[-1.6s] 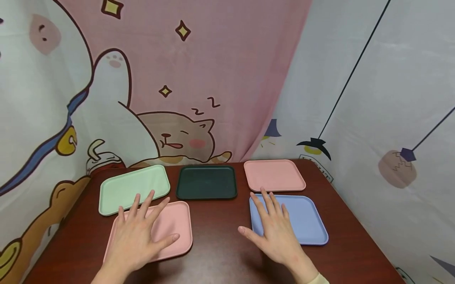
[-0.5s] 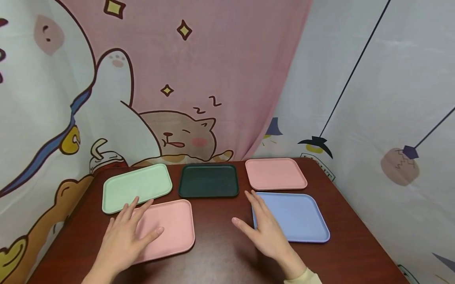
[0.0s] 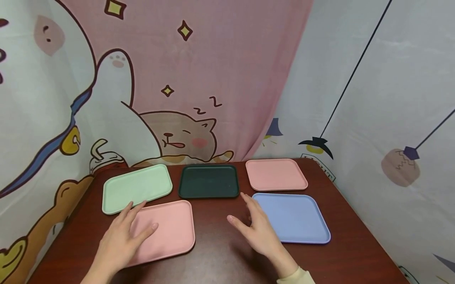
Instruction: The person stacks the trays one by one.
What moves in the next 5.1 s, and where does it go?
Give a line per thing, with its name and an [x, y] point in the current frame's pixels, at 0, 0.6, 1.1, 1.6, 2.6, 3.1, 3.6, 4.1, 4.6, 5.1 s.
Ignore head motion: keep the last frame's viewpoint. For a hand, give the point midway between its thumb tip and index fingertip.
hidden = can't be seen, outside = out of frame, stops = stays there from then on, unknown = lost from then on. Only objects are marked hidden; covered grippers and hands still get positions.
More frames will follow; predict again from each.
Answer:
left hand: [155, 213] [148, 213] [142, 212] [136, 213] [124, 212] [120, 214] [120, 221] [116, 232] [117, 231] [120, 230]
right hand: [239, 204] [230, 205] [223, 206] [218, 208] [203, 215] [199, 217] [199, 218] [197, 222] [196, 222] [200, 219]

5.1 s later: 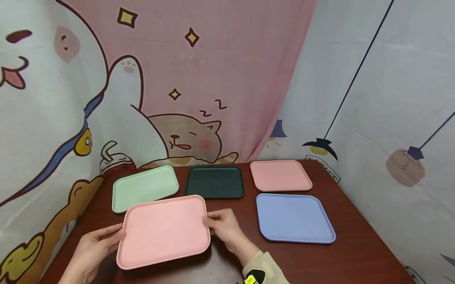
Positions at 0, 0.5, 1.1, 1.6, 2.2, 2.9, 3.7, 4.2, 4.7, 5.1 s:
pink tray: [165, 230] [174, 227] [187, 224] [196, 224] [206, 225] [213, 228] [214, 234] stops
left hand: [130, 228] [138, 224] [152, 220] [160, 218] [169, 218] [178, 222] [181, 229] stops
right hand: [206, 218] [217, 215] [230, 214] [238, 215] [247, 217] [254, 221] [253, 230] [254, 232] stops

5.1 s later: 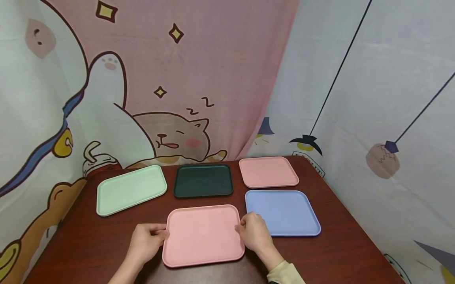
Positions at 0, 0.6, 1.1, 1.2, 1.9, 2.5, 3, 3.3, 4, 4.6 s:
left hand: [172, 230] [172, 229] [169, 224] [168, 221] [175, 204] [186, 195] [198, 192] [205, 189] [224, 189] [243, 195]
right hand: [244, 229] [242, 228] [246, 223] [247, 221] [254, 207] [263, 199] [274, 193] [281, 191] [301, 192] [316, 197]

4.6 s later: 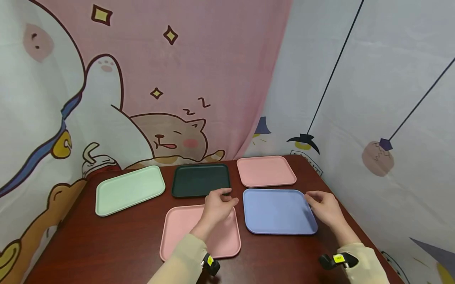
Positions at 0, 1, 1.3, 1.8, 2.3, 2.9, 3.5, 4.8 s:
light blue tray: [279, 211] [280, 211] [279, 211] [280, 209] [278, 205] [270, 201] [257, 201] [225, 205]
left hand: [240, 194] [248, 205] [248, 205] [250, 203] [246, 197] [238, 195] [223, 195] [189, 201]
right hand: [312, 195] [316, 204] [315, 205] [316, 206] [316, 201] [310, 195] [299, 194] [268, 197]

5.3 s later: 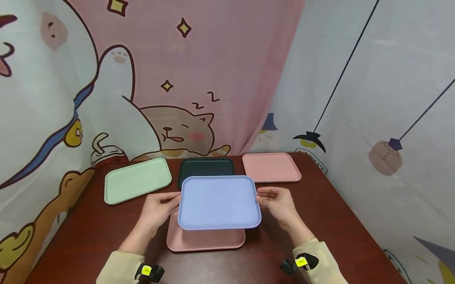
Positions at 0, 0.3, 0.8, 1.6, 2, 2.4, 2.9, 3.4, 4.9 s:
light blue tray: [219, 202] [214, 205] [210, 209] [206, 219] stops
left hand: [185, 196] [180, 199] [177, 206] [175, 214] [175, 216] [175, 216] [175, 217] [175, 217] [178, 195]
right hand: [262, 195] [256, 198] [251, 202] [247, 211] [246, 213] [245, 214] [246, 215] [246, 216] [249, 193]

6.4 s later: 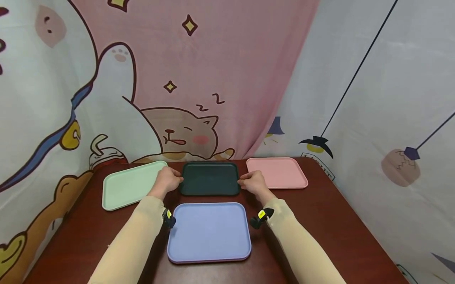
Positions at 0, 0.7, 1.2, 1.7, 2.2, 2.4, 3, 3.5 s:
dark green tray: [210, 179] [209, 178] [211, 176] [212, 177] [213, 182] [212, 185] [211, 199] [210, 211]
left hand: [186, 177] [184, 178] [185, 177] [185, 177] [182, 181] [181, 184] [178, 197] [176, 211]
right hand: [244, 180] [245, 181] [247, 178] [250, 177] [253, 181] [254, 184] [254, 200] [255, 213]

